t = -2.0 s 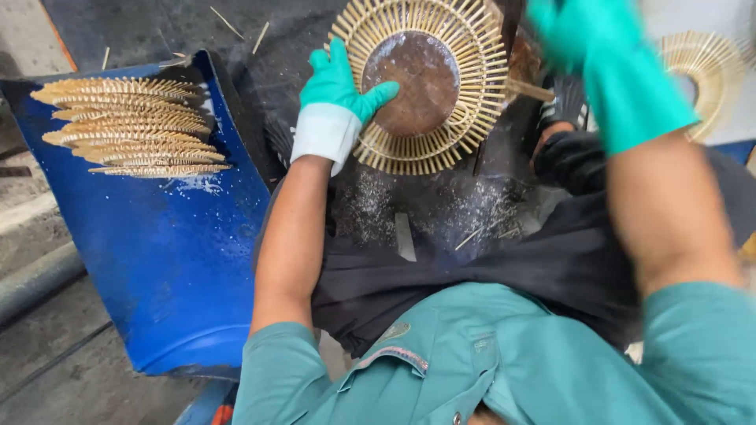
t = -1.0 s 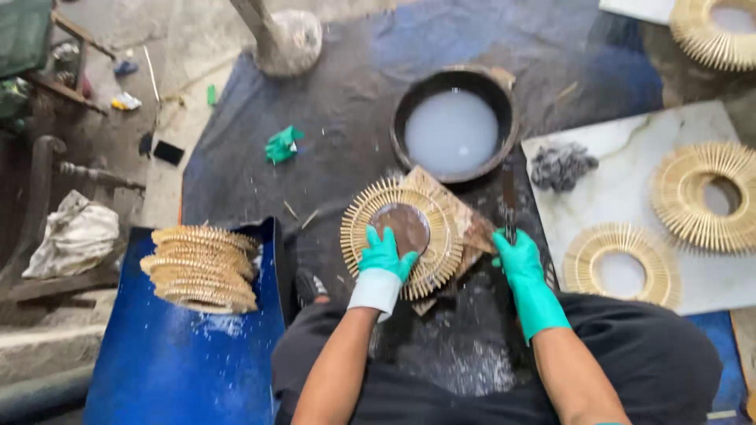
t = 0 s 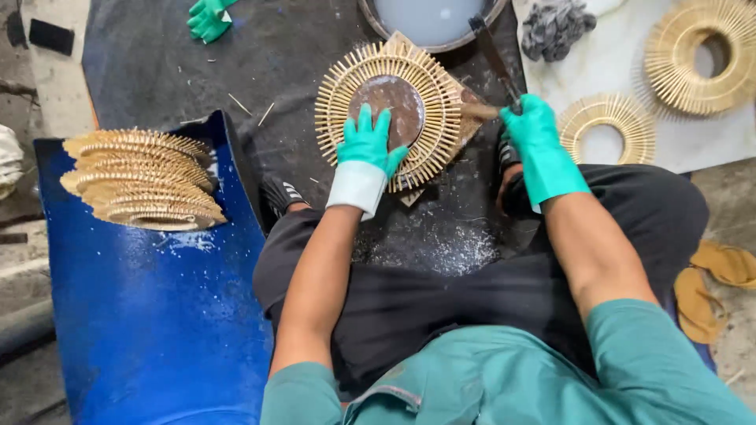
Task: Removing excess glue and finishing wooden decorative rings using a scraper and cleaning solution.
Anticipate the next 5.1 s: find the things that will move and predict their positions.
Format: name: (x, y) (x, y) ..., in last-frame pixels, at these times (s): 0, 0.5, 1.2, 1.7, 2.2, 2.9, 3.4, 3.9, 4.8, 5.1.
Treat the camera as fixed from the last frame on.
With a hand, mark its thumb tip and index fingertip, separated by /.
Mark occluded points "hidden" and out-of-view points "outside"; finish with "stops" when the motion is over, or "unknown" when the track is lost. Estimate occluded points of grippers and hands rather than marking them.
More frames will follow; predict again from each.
spoked bamboo ring: (387, 114) (396, 109) (379, 123) (379, 123) (370, 120) (378, 114) (378, 114) (378, 119) (381, 121) (383, 124)
round rusty metal disc: (386, 112) (390, 106) (387, 123) (387, 123) (372, 118) (377, 107) (377, 108) (378, 115) stops
long dark metal scraper blade: (497, 65) (463, 77) (528, 47) (605, 89) (512, 88) (485, 85) (493, 82) (505, 80) (490, 191) (493, 206)
flat wooden stick: (478, 111) (484, 104) (492, 93) (436, 84) (457, 96) (450, 113) (448, 107) (454, 100) (449, 177) (459, 184)
left hand: (405, 155)/(385, 110) (405, 142)/(386, 112) (414, 112)/(391, 78) (382, 107)/(380, 98) (400, 144)/(349, 100) (396, 143)/(375, 86) (397, 145)/(367, 86) (399, 152)/(369, 93) (404, 149)/(380, 92) (404, 153)/(383, 96)
right hand: (501, 108)/(510, 105) (466, 119)/(484, 103) (531, 93)/(541, 96) (484, 73)/(484, 44) (483, 96)/(494, 99) (474, 107)/(488, 107) (475, 100)/(494, 100) (482, 94)/(490, 80) (473, 170)/(461, 181) (473, 168)/(458, 179)

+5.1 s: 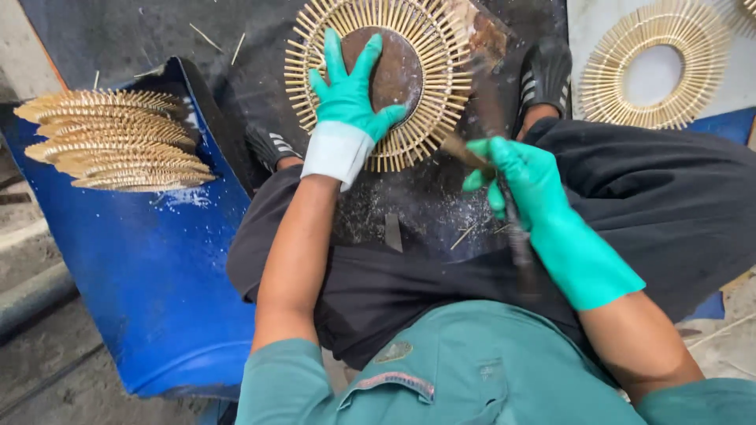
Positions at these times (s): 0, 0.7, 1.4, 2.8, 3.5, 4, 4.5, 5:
long dark metal scraper blade: (506, 189) (562, 45) (509, 200) (510, 179) (504, 181) (486, 194) (566, 71) (524, 41)
flat wooden stick: (465, 155) (491, 65) (463, 146) (461, 142) (467, 155) (450, 169) (489, 70) (470, 81)
left hand: (403, 116)/(377, 42) (411, 115)/(375, 39) (404, 112)/(376, 37) (400, 133)/(394, 63) (406, 116)/(364, 48) (407, 115)/(368, 46) (406, 115)/(361, 39) (397, 130)/(385, 47)
right hand: (486, 143)/(466, 153) (536, 65)/(547, 69) (490, 139)/(476, 126) (489, 140)/(495, 119) (495, 151)/(490, 133) (472, 167)/(465, 144) (530, 70)/(567, 59) (504, 74)/(528, 62)

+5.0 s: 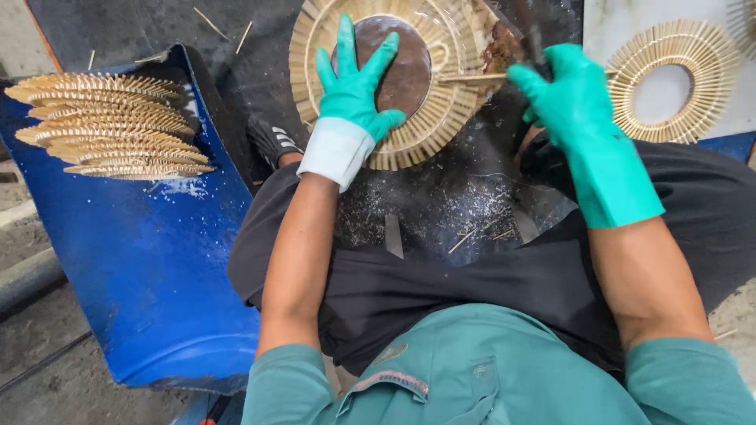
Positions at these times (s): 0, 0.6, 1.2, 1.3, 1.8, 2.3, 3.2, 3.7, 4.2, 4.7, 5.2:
round rusty metal disc: (384, 64) (385, 64) (386, 62) (387, 63) (392, 71) (391, 72) (394, 69) (396, 68) (396, 70) (397, 73) (391, 72)
long dark metal scraper blade: (534, 41) (571, 48) (635, 143) (626, 152) (637, 143) (638, 62) (507, 193) (501, 186) (583, 89) (550, 104) (491, 191)
flat wooden stick: (478, 79) (493, 43) (469, 112) (453, 108) (463, 124) (502, 80) (466, 178) (473, 171) (495, 99) (488, 109) (457, 190)
left hand: (403, 124)/(396, 40) (406, 124)/(397, 39) (406, 116)/(397, 37) (409, 112)/(396, 36) (393, 127)/(411, 56) (413, 117)/(393, 43) (414, 118)/(402, 42) (413, 120)/(407, 42) (418, 117)/(400, 37) (419, 120)/(402, 42) (415, 117)/(396, 43)
right hand: (513, 73)/(537, 63) (535, 43)/(541, 45) (508, 111)/(497, 104) (514, 114)/(504, 98) (507, 119)/(501, 109) (546, 79)/(563, 73) (488, 166)/(483, 135) (498, 158)/(493, 131) (536, 105)/(620, 44) (526, 102)/(580, 47) (477, 176)/(474, 143)

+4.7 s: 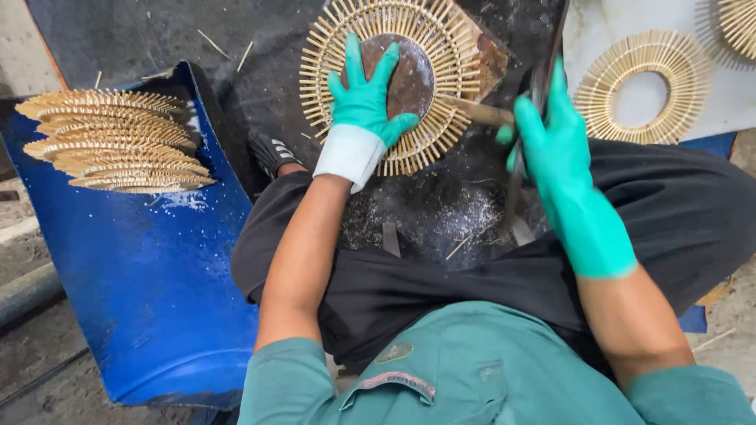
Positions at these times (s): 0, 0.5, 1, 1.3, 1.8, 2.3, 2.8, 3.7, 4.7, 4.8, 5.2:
round rusty metal disc: (390, 79) (383, 79) (386, 87) (387, 81) (381, 81) (378, 79) (377, 79) (372, 76) (375, 79) (376, 74) (383, 74)
long dark metal scraper blade: (537, 106) (484, 192) (571, 52) (535, 45) (521, 39) (521, 36) (543, 27) (591, 67) (612, 56) (604, 29) (538, 29)
flat wooden stick: (478, 112) (450, 192) (495, 69) (479, 77) (470, 76) (468, 67) (480, 59) (447, 102) (448, 107) (468, 86) (474, 67)
left hand: (412, 125)/(394, 49) (407, 122)/(388, 50) (414, 131)/(379, 57) (410, 134)/(390, 53) (405, 132)/(383, 55) (402, 129)/(380, 53) (401, 124)/(378, 51) (395, 124)/(376, 51) (383, 125)/(394, 75) (396, 123)/(377, 59) (396, 131)/(387, 54)
right hand: (515, 105)/(563, 52) (470, 177)/(466, 146) (539, 57)/(565, 50) (500, 74)/(532, 50) (493, 71)/(522, 50) (489, 59)/(524, 50) (504, 57)/(538, 44) (493, 87)/(499, 71) (488, 81)/(491, 74) (494, 77)/(505, 64) (493, 61)/(519, 57)

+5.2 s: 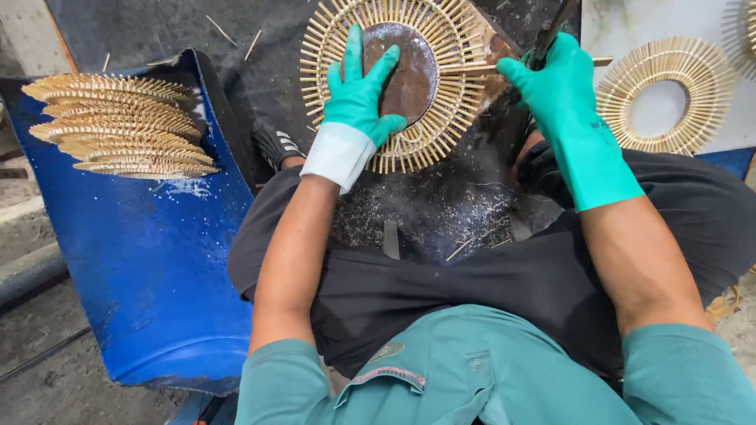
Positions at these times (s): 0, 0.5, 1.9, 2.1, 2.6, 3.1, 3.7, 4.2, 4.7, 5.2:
spoked bamboo ring: (392, 79) (386, 76) (391, 77) (389, 78) (397, 82) (409, 80) (422, 56) (486, 14) outside (362, 75)
round rusty metal disc: (392, 71) (384, 65) (388, 74) (387, 75) (392, 81) (406, 71) (422, 42) (437, 14) outside (372, 69)
long dark metal scraper blade: (550, 33) (571, 41) (580, 26) (548, 24) outside (562, 15) (485, 45) (542, 121) (577, 61) outside
flat wooden stick: (484, 68) (447, 100) (491, 58) (479, 67) (521, 18) hidden hidden (466, 74) stops
left hand: (402, 129)/(398, 50) (402, 122)/(393, 46) (409, 126)/(388, 52) (407, 128)/(392, 55) (411, 122)/(398, 50) (398, 91)/(361, 35) (354, 49)/(346, 58) (480, 59)/(480, 25) (458, 16)/outside (381, 80)/(382, 64)
right hand: (503, 63)/(530, 60) (493, 72)/(498, 73) (526, 48)/(542, 50) (505, 60)/(528, 62) (556, 26)/(544, 55) (517, 46)/(521, 54) (457, 38)/(462, 33) outside outside (601, 15)/outside

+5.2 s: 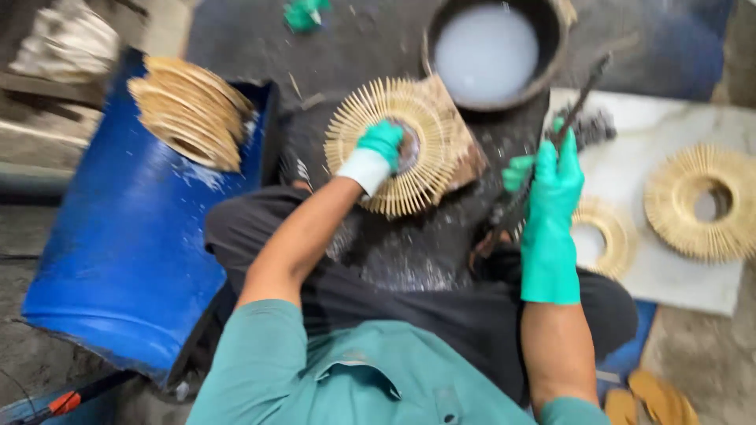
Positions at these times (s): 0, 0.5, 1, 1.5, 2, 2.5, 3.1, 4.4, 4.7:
spoked bamboo ring: (391, 146) (396, 138) (400, 130) (402, 135) (400, 133) (399, 127) stops
round rusty metal disc: (399, 145) (402, 137) (405, 130) (408, 135) (405, 131) (405, 125) stops
long dark metal scraper blade: (565, 128) (492, 208) (478, 207) (479, 207) (478, 211) (477, 203) stops
left hand: (403, 154)/(406, 145) (411, 168)/(419, 118) (414, 152)/(428, 118) (418, 158)/(419, 112) (421, 151)/(424, 114) (417, 150)/(419, 106) (420, 152)/(426, 112) (419, 155)/(415, 95) (423, 150)/(421, 99)
right hand: (544, 149)/(559, 126) (494, 186)/(489, 174) (476, 185)/(472, 178) (482, 185)/(482, 177) (473, 189)/(471, 180) (473, 186)/(477, 176) (472, 181)/(472, 173) (469, 180)/(472, 172) (475, 179)/(480, 169)

